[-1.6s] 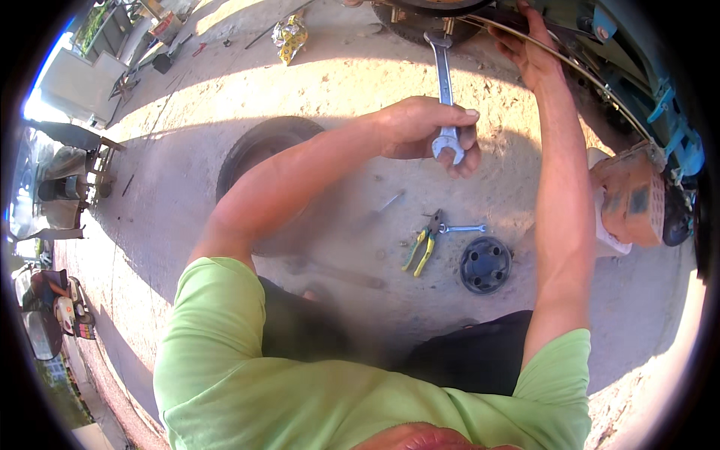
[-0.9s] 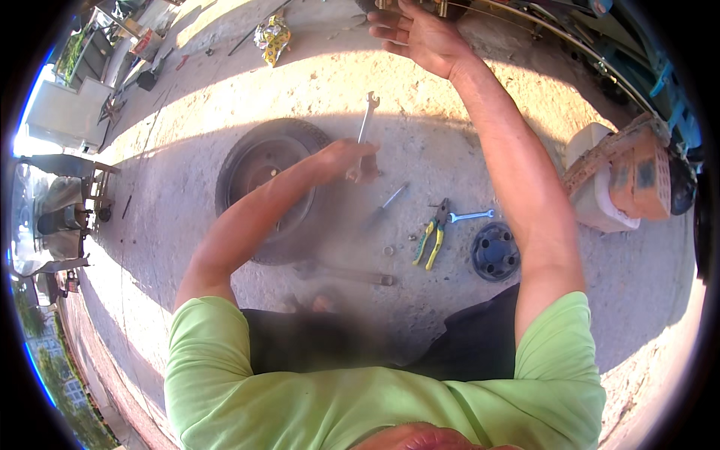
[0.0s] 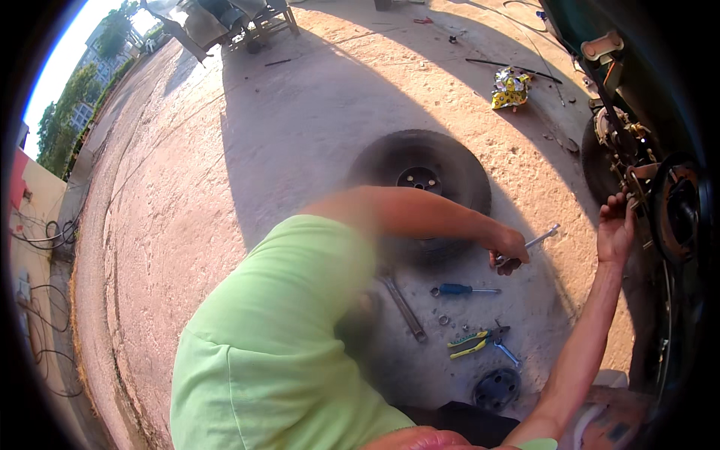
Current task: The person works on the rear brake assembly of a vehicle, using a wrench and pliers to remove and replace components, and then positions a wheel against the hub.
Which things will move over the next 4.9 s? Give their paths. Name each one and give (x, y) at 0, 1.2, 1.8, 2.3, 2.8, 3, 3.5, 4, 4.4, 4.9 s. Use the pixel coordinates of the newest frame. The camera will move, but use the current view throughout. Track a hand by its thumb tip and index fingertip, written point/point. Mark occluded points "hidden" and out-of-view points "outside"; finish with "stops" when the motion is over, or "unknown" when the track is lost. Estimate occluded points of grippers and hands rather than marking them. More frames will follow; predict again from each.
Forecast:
large silver open-end wrench: (529, 244) (528, 246) (527, 245) (522, 244) (520, 243) (518, 243) (519, 243) (515, 240) stops
left hand: (527, 261)/(512, 271) (530, 261)/(513, 270) (526, 263)/(509, 270) (522, 259)/(503, 268) (520, 259)/(500, 269) (518, 259)/(498, 268) (517, 258)/(498, 269) (511, 256)/(492, 264) stops
right hand: (632, 202)/(625, 187) (637, 200)/(631, 190) (634, 199)/(625, 188) (633, 194)/(626, 184) (630, 190)/(626, 186) (630, 193)/(625, 187) (632, 196)/(622, 186) (631, 192)/(618, 181) (618, 181)/(615, 185) (625, 183)/(617, 181)

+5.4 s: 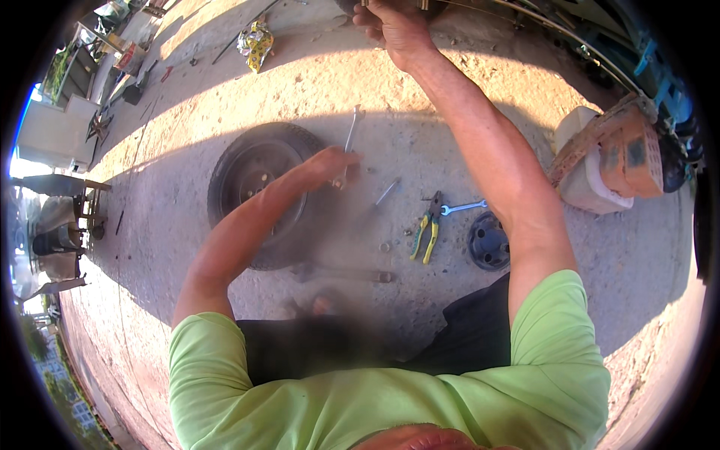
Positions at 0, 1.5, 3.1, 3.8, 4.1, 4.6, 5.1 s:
large silver open-end wrench: (348, 143) (349, 144) (348, 143) (345, 144) (344, 145) (346, 144) (351, 127)
left hand: (359, 156)/(355, 177) (359, 158)/(355, 178) (358, 157)/(354, 174) (357, 157)/(353, 173) (356, 157)/(352, 175) (357, 156)/(352, 175) (351, 141)/(348, 150)
right hand: outside/(361, 4) (360, 5)/(360, 6) (364, 3)/(358, 7) outside/(358, 5) outside/(358, 5) (355, 36)/(356, 40) (383, 171)/(383, 158)

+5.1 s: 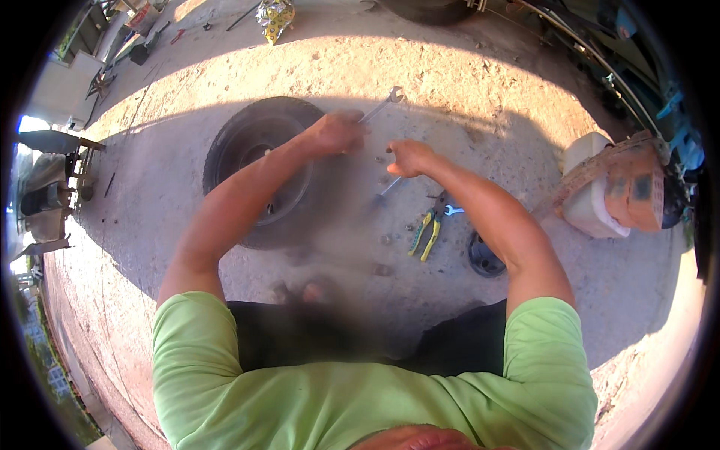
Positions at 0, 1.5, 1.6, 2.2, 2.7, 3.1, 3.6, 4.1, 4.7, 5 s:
large silver open-end wrench: (369, 114) hidden hidden (480, 28) (498, 32) (393, 11) (406, 14) (521, 51) (399, 12) (517, 44)
left hand: (368, 127)/(362, 136) (413, 2)/outside (410, 4)/(393, 2) (523, 38)/(526, 42) (524, 45)/(509, 73) (381, 23)/(363, 40) (415, 27)/(404, 19) (537, 55)/(551, 80) (400, 27)/(400, 21) (547, 65)/(549, 72)
right hand: (392, 162)/(393, 149) (568, 3)/outside (568, 1)/outside (557, 2)/outside outside outside outside outside outside outside

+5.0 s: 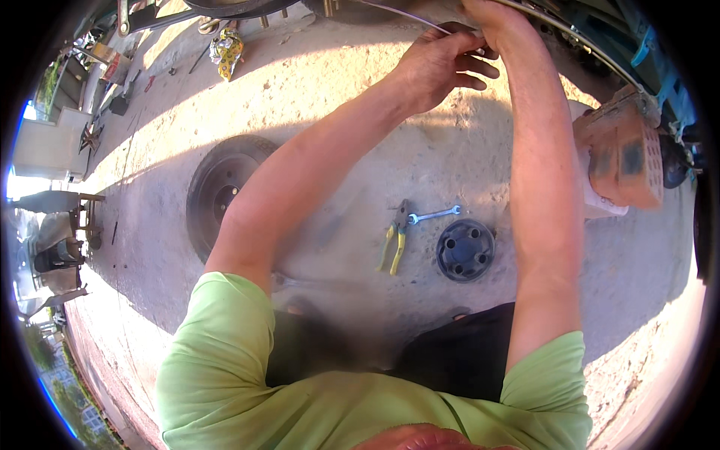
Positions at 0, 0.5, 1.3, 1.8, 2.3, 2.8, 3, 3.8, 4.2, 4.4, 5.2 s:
large silver open-end wrench: (428, 24) (289, 44) (296, 50) (397, 50) (308, 67) (291, 118) (281, 125) (276, 134) (277, 137) (279, 140) (282, 146)
small metal hex nut: hidden hidden (351, 1) outside (334, 3) hidden hidden hidden hidden hidden hidden
left hand: (471, 38)/(478, 44) (282, 59)/(289, 58) (281, 68)/(289, 75) (448, 74)/(447, 97) (299, 85)/(320, 114) (270, 124)/(272, 148) (270, 132)/(270, 154) (273, 138)/(271, 164) (273, 142)/(270, 165) (275, 146)/(271, 168) (278, 149)/(273, 173)
right hand: outside outside outside outside outside (367, 9)/(355, 10) outside outside outside outside outside

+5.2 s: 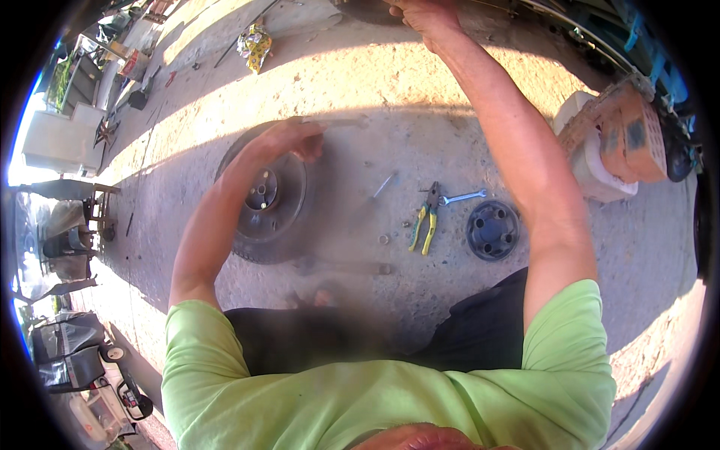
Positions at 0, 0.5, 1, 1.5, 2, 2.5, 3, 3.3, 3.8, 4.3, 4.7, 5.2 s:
large silver open-end wrench: (326, 123) (326, 125) (327, 126) (321, 128) (319, 130) (324, 133) (326, 134) stops

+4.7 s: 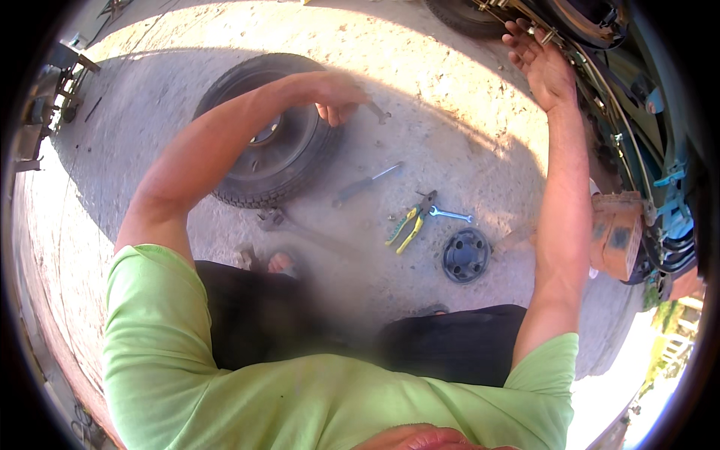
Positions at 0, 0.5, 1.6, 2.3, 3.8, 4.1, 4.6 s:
large silver open-end wrench: (367, 101) (367, 102) (371, 102) (373, 100) (325, 70) (332, 70) (357, 81)
left hand: (368, 99)/(346, 115) (366, 100)/(345, 116) (373, 99)/(352, 107) (374, 95)/(352, 108) (319, 58)/(306, 76) (333, 56)/(315, 75) (353, 70)/(329, 89)
right hand: (530, 26)/(524, 25) (530, 25)/(525, 25) (538, 25)/(532, 26) (542, 31)/(540, 32) (557, 37)/(535, 23) (563, 41)/(539, 26) (547, 39)/(530, 25)

